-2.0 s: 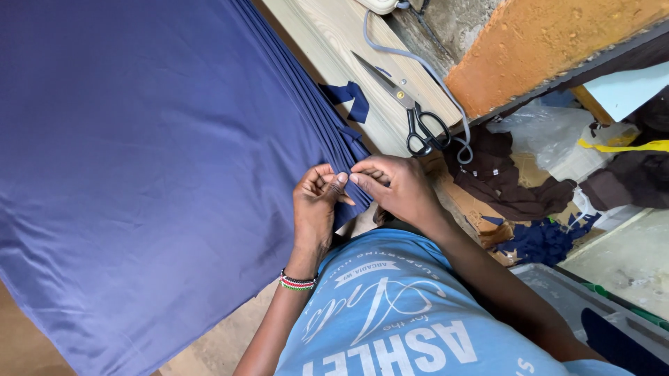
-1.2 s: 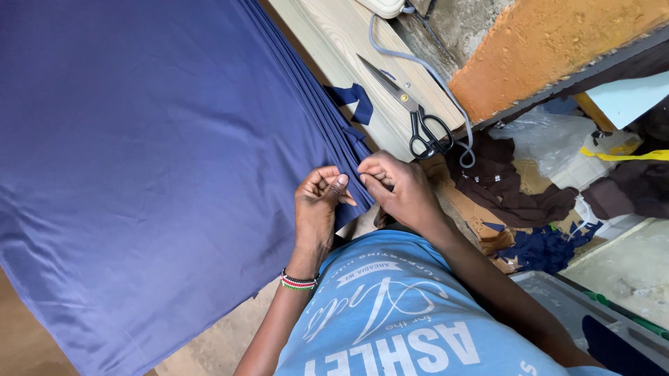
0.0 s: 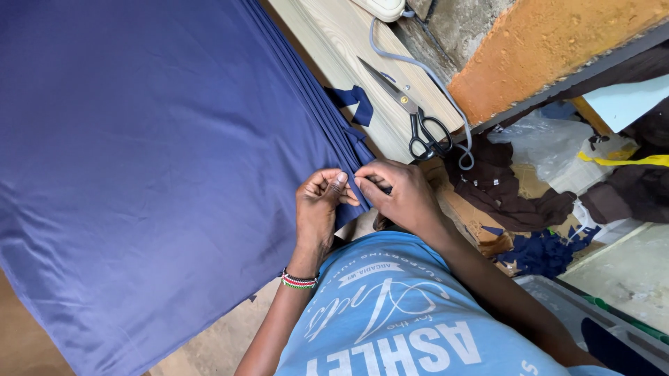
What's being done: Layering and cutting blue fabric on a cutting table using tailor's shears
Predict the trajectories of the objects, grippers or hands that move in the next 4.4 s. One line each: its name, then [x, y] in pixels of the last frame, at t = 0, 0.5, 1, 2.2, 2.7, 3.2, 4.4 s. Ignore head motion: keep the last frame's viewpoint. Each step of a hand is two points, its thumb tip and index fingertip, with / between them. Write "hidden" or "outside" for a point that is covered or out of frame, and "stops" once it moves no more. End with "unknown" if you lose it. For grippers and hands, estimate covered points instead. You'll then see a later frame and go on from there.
left hand: [344, 174]/[347, 175] [342, 172]/[351, 176] [214, 189]/[210, 180] [133, 285]/[91, 286] [104, 320]/[68, 339] [107, 323]/[79, 337] outside
right hand: [358, 181]/[355, 176] [362, 180]/[360, 175] [380, 174]/[378, 164] unknown

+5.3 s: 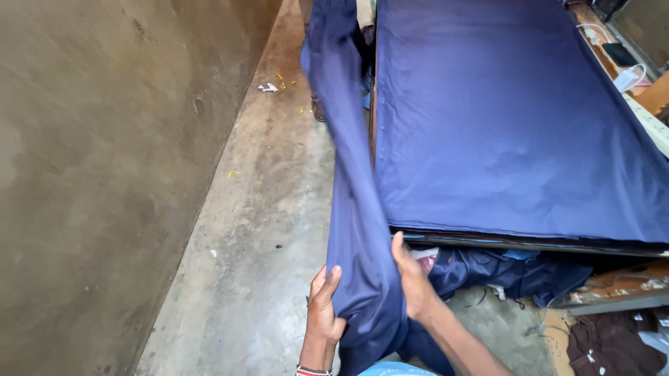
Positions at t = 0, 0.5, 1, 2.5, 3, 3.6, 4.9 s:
blue fabric sheet: [358, 188] [313, 194] [291, 209] [331, 202] [339, 198] [333, 194] [357, 196]
left hand: [338, 268]/[338, 258] [197, 283]/[209, 284] [110, 272]/[114, 265] [352, 230]/[335, 223] [343, 274]/[340, 270] [364, 273]/[362, 263] [263, 281]/[259, 280]
right hand: [396, 233]/[356, 241] [400, 301]/[397, 295] [438, 305]/[429, 295] [388, 316]/[404, 326] [405, 286]/[406, 301] [380, 317]/[377, 324] [501, 278]/[502, 277]

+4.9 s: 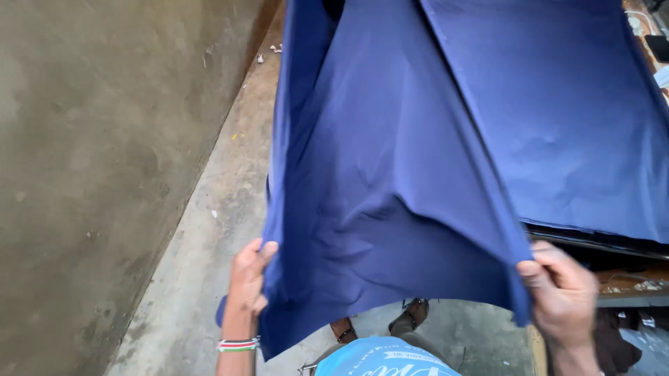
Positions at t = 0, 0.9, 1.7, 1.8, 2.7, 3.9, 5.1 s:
blue fabric sheet: [382, 167] [372, 146] [371, 154] [372, 157] [370, 180] [377, 159] [376, 164]
left hand: [276, 244]/[271, 243] [346, 243]/[346, 259] [355, 257]/[362, 255] [358, 256]/[362, 264] [357, 269]/[371, 265] [332, 266]/[337, 282] [314, 271]/[311, 259]
right hand: [523, 264]/[523, 264] [373, 278]/[366, 277] [375, 269]/[368, 264] [375, 271]/[367, 266] [373, 284]/[362, 281] [362, 265]/[350, 266] [338, 273]/[341, 273]

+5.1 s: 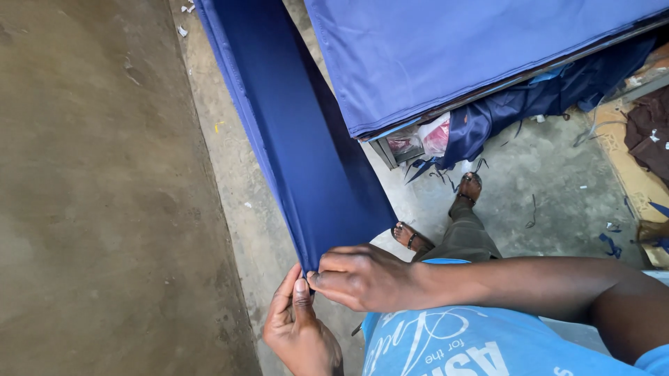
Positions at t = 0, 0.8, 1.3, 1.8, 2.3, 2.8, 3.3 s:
blue fabric sheet: [298, 136] [196, 200] [111, 180] [173, 121] outside outside outside
right hand: [314, 282]/[318, 280] [335, 197]/[350, 203] [324, 223]/[324, 227] [421, 163]/[427, 172] outside outside outside

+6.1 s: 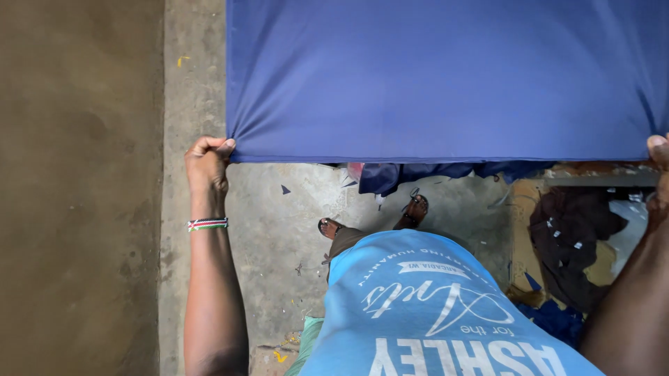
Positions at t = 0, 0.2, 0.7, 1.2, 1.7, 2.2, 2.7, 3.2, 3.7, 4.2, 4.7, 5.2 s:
blue fabric sheet: [444, 73] [441, 81] [426, 74] [442, 7] outside [445, 31] [451, 42] [428, 54] [445, 63] [439, 63] [438, 65] [459, 11]
left hand: [234, 142]/[225, 145] [235, 145]/[226, 146] [248, 134]/[221, 115] [477, 147]/[477, 92] [481, 148]/[482, 94] [483, 143]/[481, 89] [372, 105]/[354, 74] [249, 135]/[236, 133] [242, 142]/[237, 138] [247, 145]/[243, 140] [244, 147]/[242, 142] [278, 109]/[262, 82]

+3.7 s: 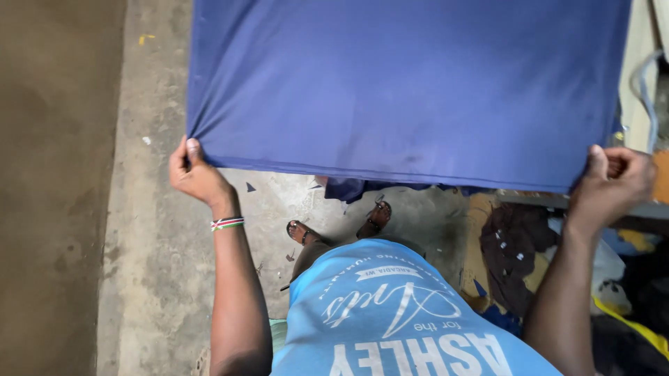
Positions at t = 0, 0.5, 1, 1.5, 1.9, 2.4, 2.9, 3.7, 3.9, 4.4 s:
blue fabric sheet: [402, 84] [397, 83] [396, 84] [417, 34] [420, 34] [418, 50] [413, 61] [399, 98] [400, 90] [409, 60]
left hand: [190, 142]/[185, 138] [196, 146]/[192, 140] [193, 148]/[190, 142] [231, 112]/[213, 83] [216, 109]/[178, 95] [214, 116]/[214, 122] [215, 120]/[218, 129] [210, 114]/[219, 118] stops
right hand: [598, 146]/[609, 153] [607, 149]/[612, 158] [600, 151]/[605, 157] [588, 154]/[592, 159] [586, 155]/[593, 161] [585, 158]/[592, 163] [588, 157]/[593, 164] [597, 153]/[604, 158] [595, 152]/[604, 157] [590, 155]/[590, 147]

